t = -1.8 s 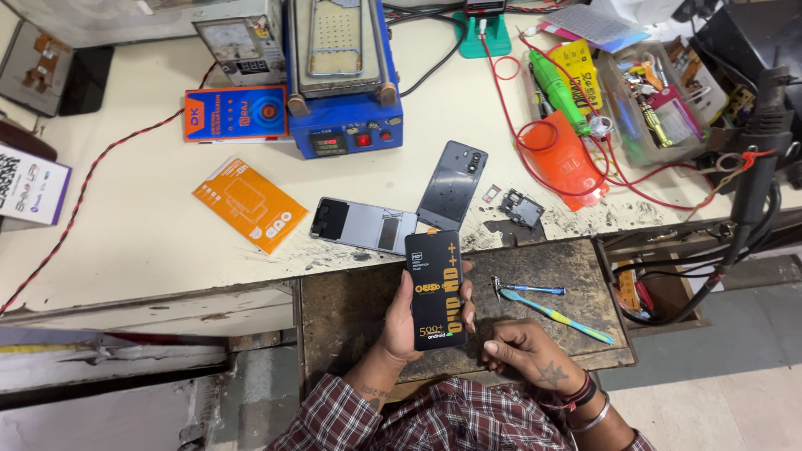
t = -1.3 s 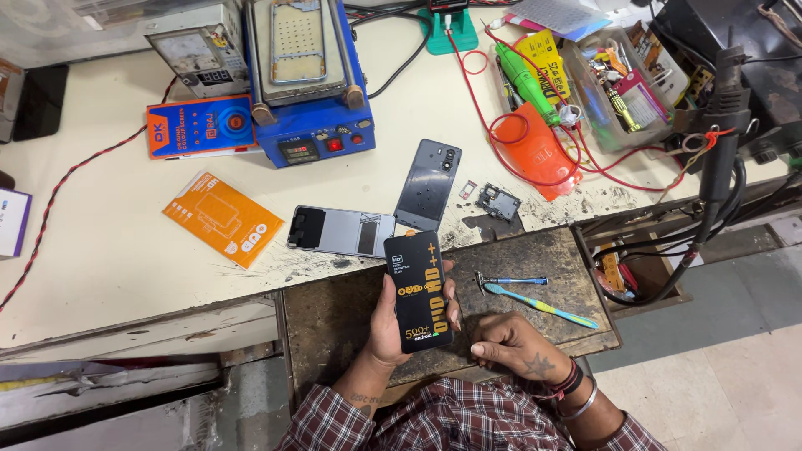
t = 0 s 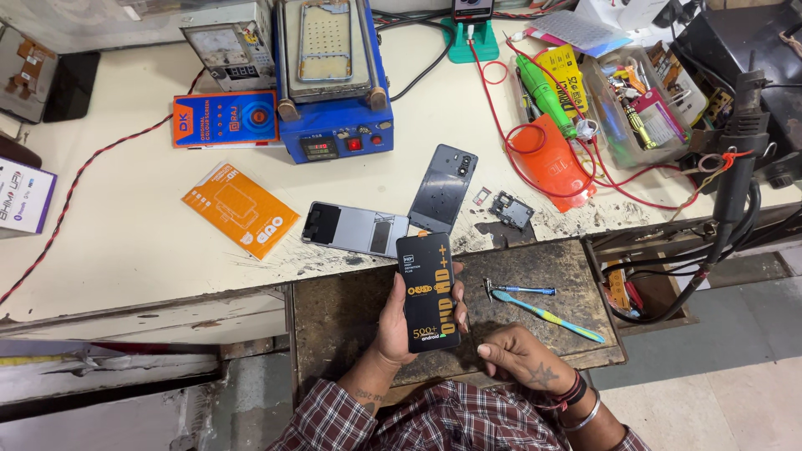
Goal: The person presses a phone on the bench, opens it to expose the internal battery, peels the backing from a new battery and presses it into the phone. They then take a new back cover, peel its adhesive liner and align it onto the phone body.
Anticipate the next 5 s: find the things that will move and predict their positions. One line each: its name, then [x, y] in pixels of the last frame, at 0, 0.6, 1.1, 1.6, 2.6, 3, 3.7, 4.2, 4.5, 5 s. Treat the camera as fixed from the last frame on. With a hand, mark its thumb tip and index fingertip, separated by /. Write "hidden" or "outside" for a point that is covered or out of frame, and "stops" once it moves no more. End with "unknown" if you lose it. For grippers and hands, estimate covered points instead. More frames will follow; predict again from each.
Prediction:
phone with orange-lettered screen film: [429, 292] [430, 291] [430, 293] [431, 291] [433, 293] [437, 295] [443, 299] stops
left hand: [393, 272]/[459, 266] [395, 270]/[459, 265] [396, 272]/[460, 266] [396, 271]/[460, 266] [397, 272]/[463, 267] [400, 276]/[467, 270] [406, 279]/[475, 273] stops
right hand: [480, 348]/[497, 373] [461, 352]/[467, 359] [463, 355]/[470, 362] [465, 355]/[469, 361] [469, 359]/[472, 363] [474, 362]/[477, 369] [485, 371]/[484, 368] stops

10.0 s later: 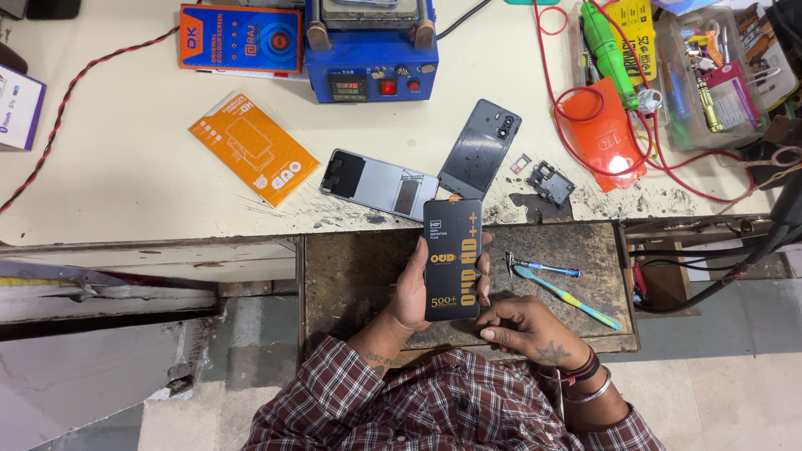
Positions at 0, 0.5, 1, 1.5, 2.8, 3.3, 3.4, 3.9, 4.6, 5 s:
right hand: [484, 334]/[480, 330] [484, 334]/[480, 331] [481, 340]/[480, 333] outside [499, 315]/[500, 323] [479, 333]/[488, 328] [480, 332]/[489, 328] [484, 319]/[486, 315] [484, 320]/[500, 333] [489, 318]/[506, 331]

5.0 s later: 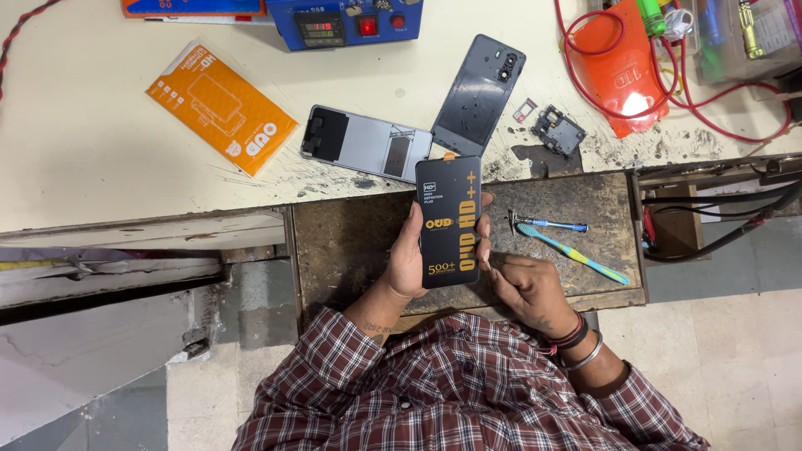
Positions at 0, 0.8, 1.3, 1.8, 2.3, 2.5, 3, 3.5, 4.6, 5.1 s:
phone with orange-lettered screen film: [449, 222] [448, 221] [448, 221] [452, 221] [460, 221] [461, 221] [468, 222] [470, 223] [472, 227] [475, 213]
left hand: [412, 201]/[486, 196] [410, 199]/[484, 196] [410, 198]/[484, 195] [414, 199]/[489, 196] [419, 198]/[495, 196] [419, 199]/[495, 201] [430, 203]/[499, 202] [432, 205]/[500, 203] [433, 208]/[501, 207] [436, 188]/[492, 183]
right hand: [493, 275]/[510, 286] [493, 272]/[512, 286] [492, 271]/[516, 287] [502, 269]/[516, 284] [551, 337]/[544, 317] [501, 354]/[533, 322] [516, 303]/[545, 290] [521, 294]/[544, 282] [509, 344]/[538, 306] [504, 304]/[518, 276]

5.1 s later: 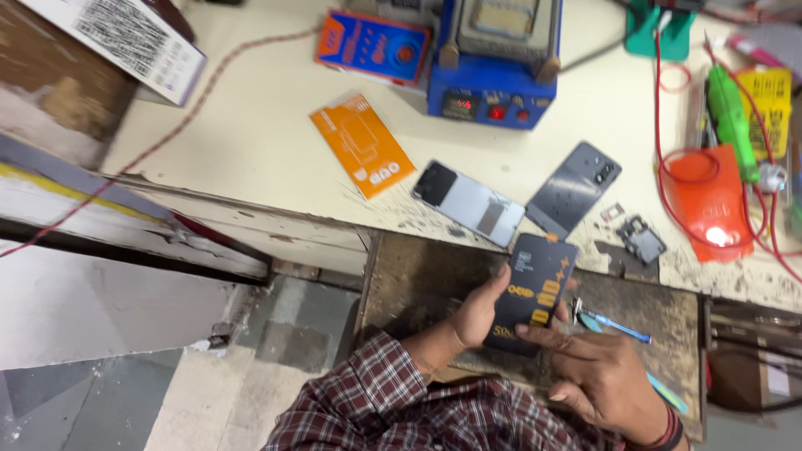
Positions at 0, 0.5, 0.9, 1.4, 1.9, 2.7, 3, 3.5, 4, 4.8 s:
phone with orange-lettered screen film: [531, 293] [526, 284] [522, 287] [515, 289] stops
right hand: [547, 390]/[562, 368] [572, 353]/[573, 355] [550, 343]/[556, 340] [592, 368]/[569, 374] [582, 349]/[558, 362] [575, 343]/[554, 359] stops

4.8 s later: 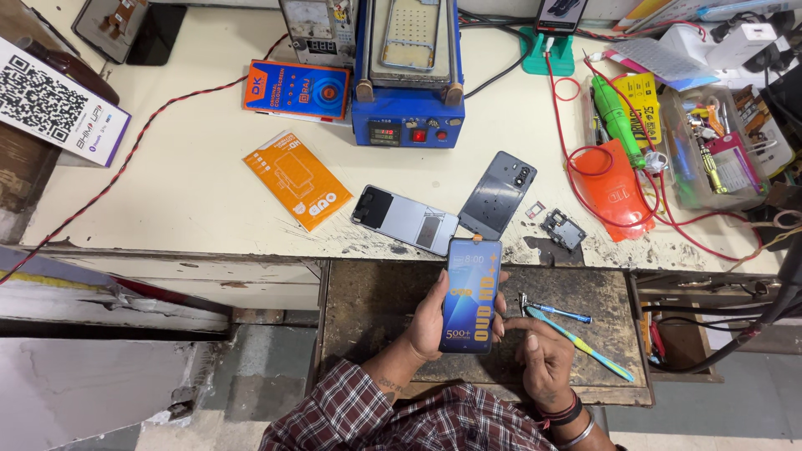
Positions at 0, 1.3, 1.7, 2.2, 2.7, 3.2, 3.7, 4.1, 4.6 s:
phone with orange-lettered screen film: [470, 296] [486, 301] [488, 299] [489, 298] [493, 304] [490, 302] [486, 297] [479, 300] [478, 304]
left hand: [440, 268]/[502, 274] [450, 281]/[517, 286] [448, 282]/[511, 282] [449, 284]/[516, 289] [455, 286]/[514, 296] [451, 285]/[515, 294] [453, 276]/[516, 283] [443, 278]/[509, 284] [440, 282]/[507, 290]
right hand: [533, 333]/[523, 358] [529, 395]/[550, 396] [507, 397]/[541, 388] [518, 444]/[558, 418] [512, 367]/[551, 354] [533, 398]/[554, 403] [566, 400]/[559, 398] [558, 374]/[545, 385] [546, 367]/[539, 372]

